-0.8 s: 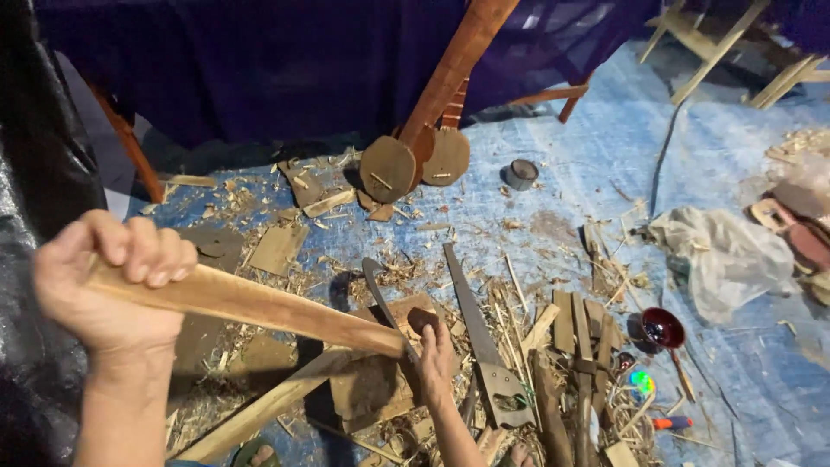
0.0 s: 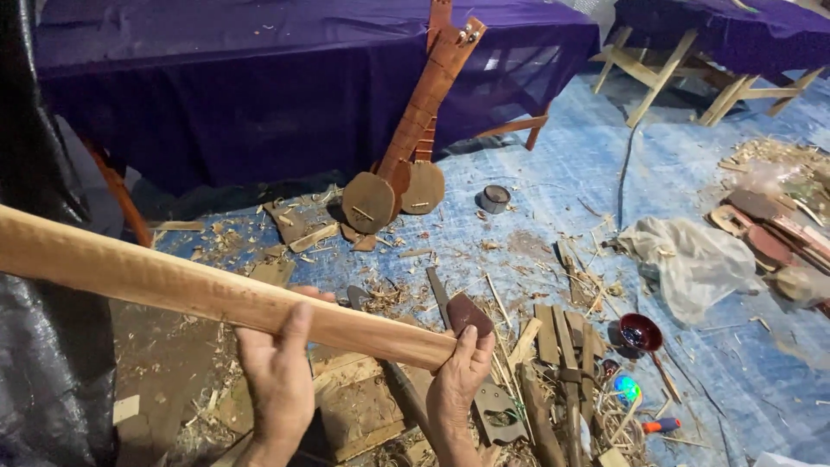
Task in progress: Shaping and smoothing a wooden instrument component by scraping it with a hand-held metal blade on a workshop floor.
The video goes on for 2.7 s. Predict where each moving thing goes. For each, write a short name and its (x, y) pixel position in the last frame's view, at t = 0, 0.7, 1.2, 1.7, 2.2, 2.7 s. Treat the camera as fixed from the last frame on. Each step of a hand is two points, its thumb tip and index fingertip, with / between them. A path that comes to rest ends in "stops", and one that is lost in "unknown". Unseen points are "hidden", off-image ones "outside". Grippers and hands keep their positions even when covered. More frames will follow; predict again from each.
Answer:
long tapered wooden piece: (214, 293) (225, 289) (207, 325) (179, 329) (176, 332) (217, 351)
dark reddish-brown sandpaper piece: (468, 315) (465, 316) (451, 320) (418, 334) (392, 345) (421, 330)
left hand: (301, 311)/(275, 287) (258, 300)/(264, 280) (109, 286)/(136, 277) (117, 294)/(153, 300) (122, 313)/(176, 320) (37, 299)/(86, 317)
right hand: (470, 331)/(464, 327) (465, 332)/(462, 314) (455, 338)/(450, 324) (380, 340)/(378, 325) (397, 350)/(388, 339) (426, 340)/(424, 331)

